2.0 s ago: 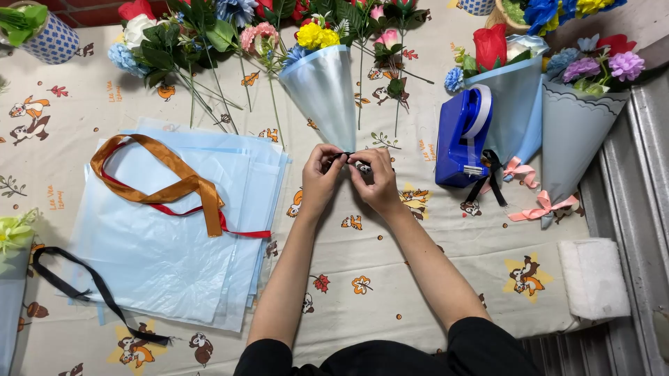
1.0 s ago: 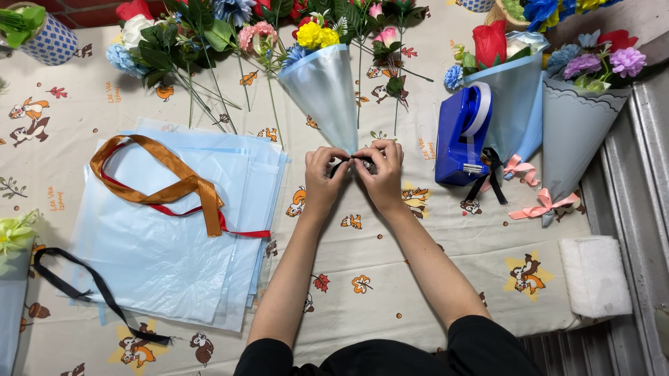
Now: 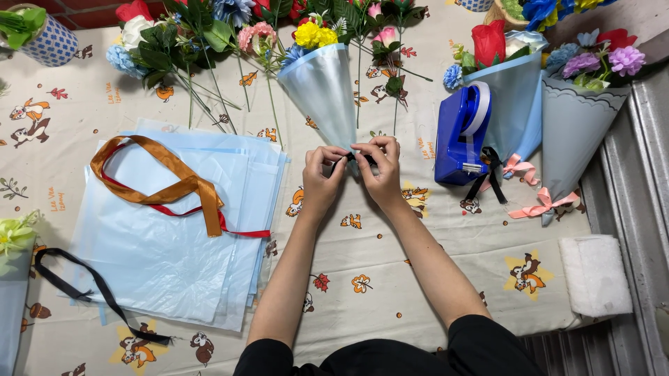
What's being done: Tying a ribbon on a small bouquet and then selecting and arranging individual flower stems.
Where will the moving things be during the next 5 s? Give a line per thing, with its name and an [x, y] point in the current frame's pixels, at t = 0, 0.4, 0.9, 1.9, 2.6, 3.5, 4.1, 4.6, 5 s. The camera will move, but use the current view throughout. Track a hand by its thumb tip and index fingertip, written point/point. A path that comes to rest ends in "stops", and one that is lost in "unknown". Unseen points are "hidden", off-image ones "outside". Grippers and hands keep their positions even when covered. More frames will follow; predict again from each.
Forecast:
left hand: [347, 158]/[341, 161] [350, 158]/[341, 162] [358, 168]/[346, 172] [339, 169]/[331, 171] [331, 161]/[329, 160] [342, 162]/[334, 160] [339, 164]/[342, 155] [337, 160]/[341, 150] [334, 160]/[347, 150]
right hand: [358, 153]/[354, 148] [356, 153]/[358, 152] [367, 143]/[370, 143] [368, 140]/[371, 141] [344, 159]/[344, 158] [358, 150]/[360, 143] [350, 154]/[355, 152] stops

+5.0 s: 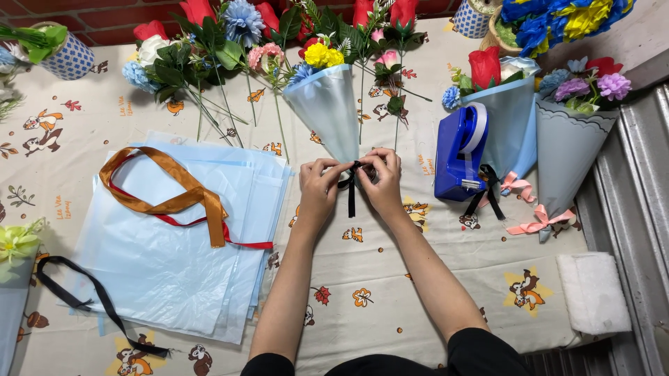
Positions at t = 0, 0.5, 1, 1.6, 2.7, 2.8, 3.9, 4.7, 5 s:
left hand: [339, 173]/[352, 163] [343, 175]/[347, 168] [342, 174]/[344, 171] stops
right hand: [357, 168]/[359, 164] [351, 173]/[354, 170] [350, 173]/[352, 169] [361, 164]/[362, 162] [351, 172]/[352, 165] [350, 172]/[352, 166] [351, 171]/[356, 171] [356, 177]/[354, 177] [344, 180]/[353, 177]

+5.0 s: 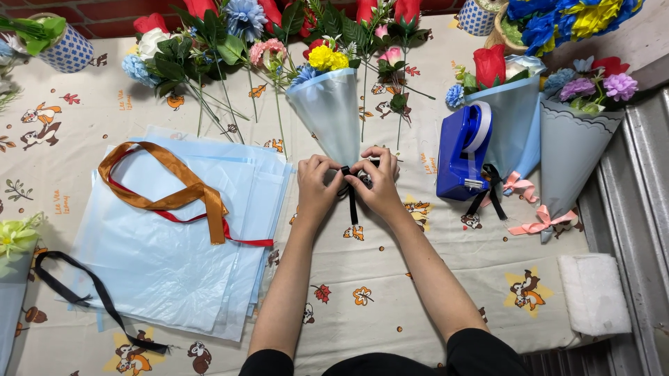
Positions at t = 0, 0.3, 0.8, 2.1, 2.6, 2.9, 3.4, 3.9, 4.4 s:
left hand: [342, 171]/[341, 171] [341, 171]/[340, 171] [340, 171]/[339, 171] [342, 173]/[341, 173] [347, 170]/[338, 171] [362, 190]/[347, 184] [349, 180]/[346, 174] [350, 180]/[346, 169] [345, 178]/[345, 169]
right hand: [346, 178]/[355, 175] [347, 175]/[358, 177] [349, 179]/[355, 176] [348, 179]/[358, 182] [354, 172]/[362, 174] [359, 167]/[365, 170] [360, 167]/[368, 169] [349, 179]/[358, 177] [351, 177]/[360, 177]

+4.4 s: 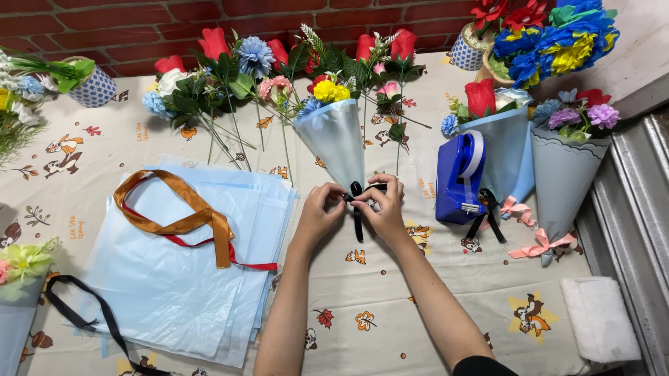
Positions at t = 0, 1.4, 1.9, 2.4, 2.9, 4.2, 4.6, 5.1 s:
left hand: [346, 202]/[346, 194] [354, 204]/[350, 198] [351, 204]/[351, 205] [348, 199]/[347, 199] [349, 199]/[348, 199] [349, 202]/[345, 192] [340, 214]/[345, 200] [348, 215]/[343, 210]

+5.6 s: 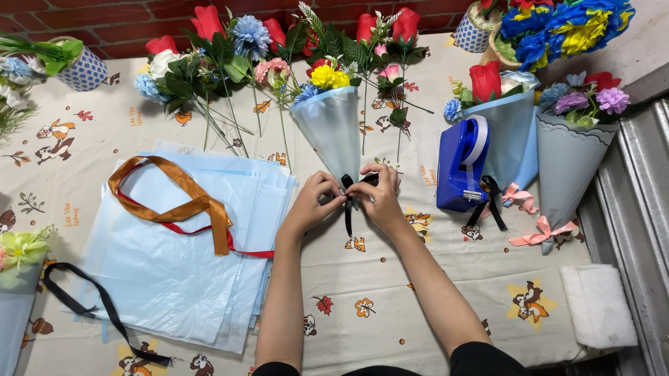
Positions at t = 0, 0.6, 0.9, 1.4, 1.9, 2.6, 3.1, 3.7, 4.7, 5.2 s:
left hand: [346, 200]/[340, 200] [347, 199]/[342, 198] [347, 195]/[342, 197] [346, 190]/[340, 197] [343, 187]/[337, 195] [343, 184]/[338, 195] [345, 186]/[338, 195] [341, 183]/[334, 194] [347, 193]/[340, 195] [349, 202]/[345, 195]
right hand: [349, 191]/[350, 193] [346, 194]/[348, 192] [347, 195]/[350, 194] [346, 194]/[352, 195] [344, 198]/[348, 194] [340, 200]/[347, 195] [342, 199]/[348, 192] [346, 195]/[347, 194] [348, 189]/[350, 190] [359, 179]/[357, 172]

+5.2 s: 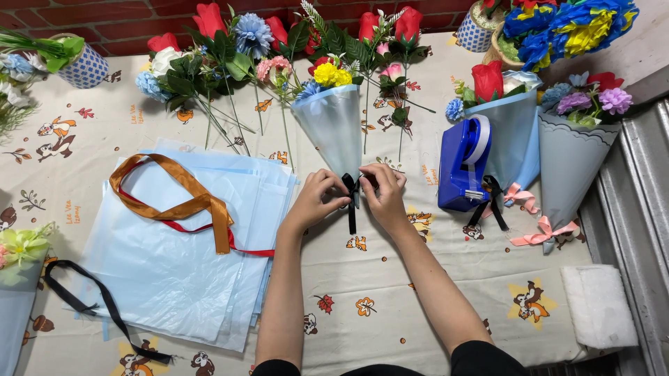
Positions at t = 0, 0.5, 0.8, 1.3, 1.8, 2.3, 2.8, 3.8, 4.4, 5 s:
left hand: [351, 200]/[347, 193] [346, 198]/[346, 192] [346, 199]/[346, 192] [346, 197]/[345, 191] [344, 190]/[340, 190] [343, 189]/[337, 190] [342, 181]/[339, 175] stops
right hand: [361, 177]/[358, 170] [359, 180]/[363, 187] [368, 176]/[364, 184] [352, 188]/[355, 188] [349, 188]/[351, 189] [349, 187]/[353, 189] [359, 178]/[360, 173] [351, 188]/[355, 183] [350, 191]/[356, 190] [351, 190]/[351, 188]

